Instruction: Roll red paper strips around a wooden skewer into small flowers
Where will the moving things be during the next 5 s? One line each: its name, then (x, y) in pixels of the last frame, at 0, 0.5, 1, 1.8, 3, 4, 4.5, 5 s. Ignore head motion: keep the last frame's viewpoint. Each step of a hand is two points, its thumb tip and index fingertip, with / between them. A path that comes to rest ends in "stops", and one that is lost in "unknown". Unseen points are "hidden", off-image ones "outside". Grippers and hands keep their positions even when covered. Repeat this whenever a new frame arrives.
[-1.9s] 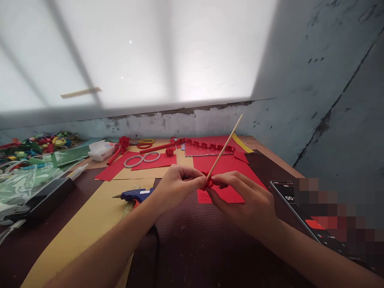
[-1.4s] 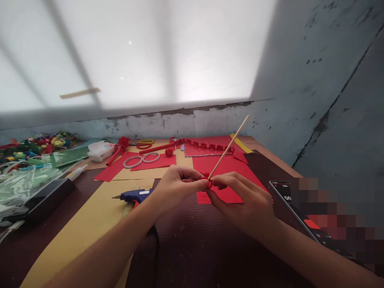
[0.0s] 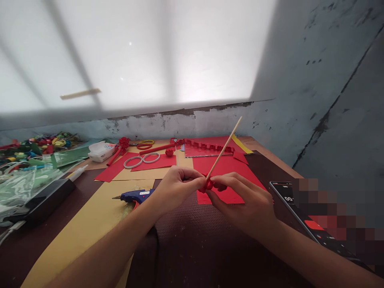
wooden skewer: (224, 148) (229, 148) (224, 148) (229, 152) (220, 166) (221, 180) (221, 178) (221, 184)
right hand: (212, 187)/(211, 183) (212, 188)/(212, 184) (211, 188)/(210, 184) (219, 175)/(217, 176) (212, 186)/(215, 186) (214, 187)/(213, 183) (212, 188)/(209, 180) (213, 187)/(211, 181)

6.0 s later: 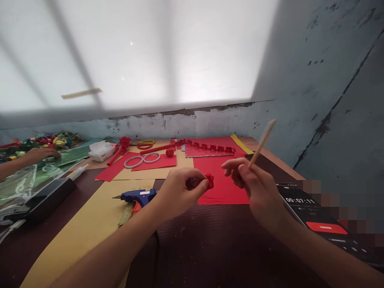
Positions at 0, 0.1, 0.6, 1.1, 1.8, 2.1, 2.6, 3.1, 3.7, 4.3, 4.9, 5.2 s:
wooden skewer: (255, 155) (268, 153) (240, 164) (236, 166) (230, 169) (229, 169) (221, 158) (215, 151) (218, 149) (214, 145) (223, 144) (221, 144)
small red paper flower: (209, 181) (210, 183) (213, 191) (211, 192) (208, 199) (208, 199) (206, 192) (207, 185) (209, 183) (211, 181) (208, 177) (208, 180)
left hand: (208, 182)/(210, 188) (208, 185)/(211, 190) (210, 186)/(214, 194) (210, 186)/(215, 197) (210, 195)/(212, 204) (210, 195)/(213, 204) (208, 189)/(210, 196) (207, 182)/(211, 188) (211, 181)/(211, 188) (211, 179)/(216, 187) (211, 179)/(207, 187) (208, 179)/(208, 188)
right hand: (237, 165)/(223, 167) (250, 155)/(233, 165) (226, 163)/(224, 171) (220, 167)/(220, 174) (215, 171)/(215, 179) (217, 172)/(214, 177) (215, 173)/(217, 176) (209, 188)/(208, 184) (213, 186)/(210, 181) (215, 183)/(213, 178) (217, 180)/(215, 176) (219, 174)/(216, 176)

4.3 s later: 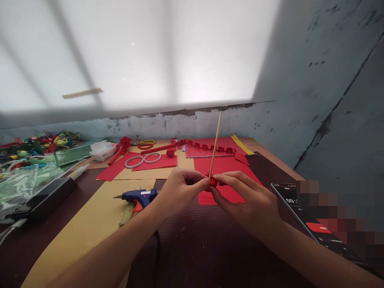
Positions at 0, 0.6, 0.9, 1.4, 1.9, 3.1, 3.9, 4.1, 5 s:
wooden skewer: (215, 146) (223, 144) (222, 144) (225, 144) (226, 147) (221, 145) (228, 143) (230, 144) (227, 143)
left hand: (212, 179)/(217, 188) (212, 179)/(208, 188) (208, 180)/(209, 189) stops
right hand: (216, 184)/(213, 178) (217, 180)/(216, 176) (220, 174)/(217, 176) (213, 186)/(213, 180) stops

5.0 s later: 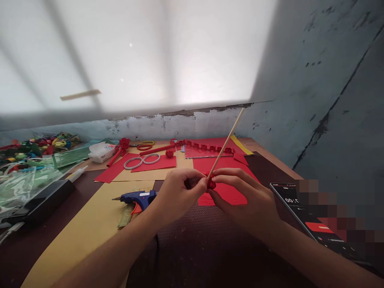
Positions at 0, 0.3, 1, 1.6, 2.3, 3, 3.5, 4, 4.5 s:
wooden skewer: (226, 143) (220, 143) (225, 145) (225, 144) (222, 142) (229, 146) (237, 156) (235, 156) (233, 155)
left hand: (207, 179)/(210, 188) (210, 181)/(208, 191) (212, 182)/(209, 190) (214, 183)/(210, 187) (212, 178)/(212, 189) (215, 182)/(210, 188) (210, 189)/(212, 192) (206, 190)/(213, 194) (210, 187)/(214, 196)
right hand: (213, 188)/(212, 182) (214, 187)/(211, 181) (214, 188)/(212, 183) (215, 188)/(214, 184) (216, 188)/(215, 184) (215, 190)/(215, 186) (224, 172)/(223, 178) (219, 175)/(218, 170) (219, 176)/(220, 167)

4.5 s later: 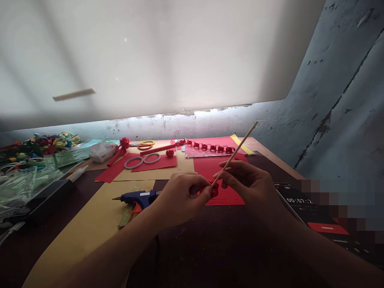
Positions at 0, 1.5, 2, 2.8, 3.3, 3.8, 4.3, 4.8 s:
wooden skewer: (234, 154) (232, 157) (239, 157) (235, 159) (233, 159) (235, 160) (217, 163) (223, 170)
small red paper flower: (213, 190) (211, 186) (210, 187) (209, 187) (211, 188) (212, 188) (206, 181) (208, 180)
left hand: (211, 187)/(215, 196) (213, 193)/(213, 194) (205, 194)/(210, 198) (205, 194)/(209, 197) (212, 188)/(212, 198) (214, 194)/(212, 198) (209, 187)/(209, 189) (210, 185)/(212, 191)
right hand: (219, 176)/(221, 167) (221, 169)/(219, 174) (228, 163)/(228, 169) (224, 165)/(224, 173) (220, 170)/(220, 176) (224, 167)/(223, 173) (215, 187)/(212, 179) (209, 186)/(210, 180)

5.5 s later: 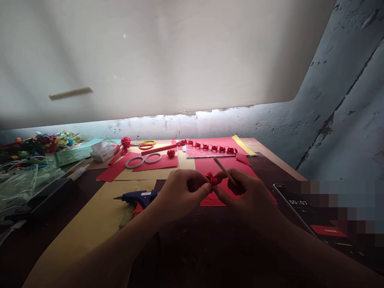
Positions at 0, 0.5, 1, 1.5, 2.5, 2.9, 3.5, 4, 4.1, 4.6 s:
wooden skewer: (227, 174) (232, 171) (221, 173) (221, 174) (232, 167) (235, 167) (236, 164) (238, 163) stops
left hand: (211, 184)/(211, 188) (212, 185)/(211, 174) (206, 187)/(212, 181) (205, 187)/(212, 180) (206, 185)/(214, 179) (208, 179)/(208, 171) (213, 188)/(211, 167) (213, 188)/(210, 170) stops
right hand: (214, 186)/(215, 180) (218, 187)/(215, 180) (210, 192)/(211, 186) (212, 189)/(211, 187) (212, 185)/(213, 184) (214, 183)/(213, 175) (214, 181)/(213, 172) (216, 178)/(215, 173) stops

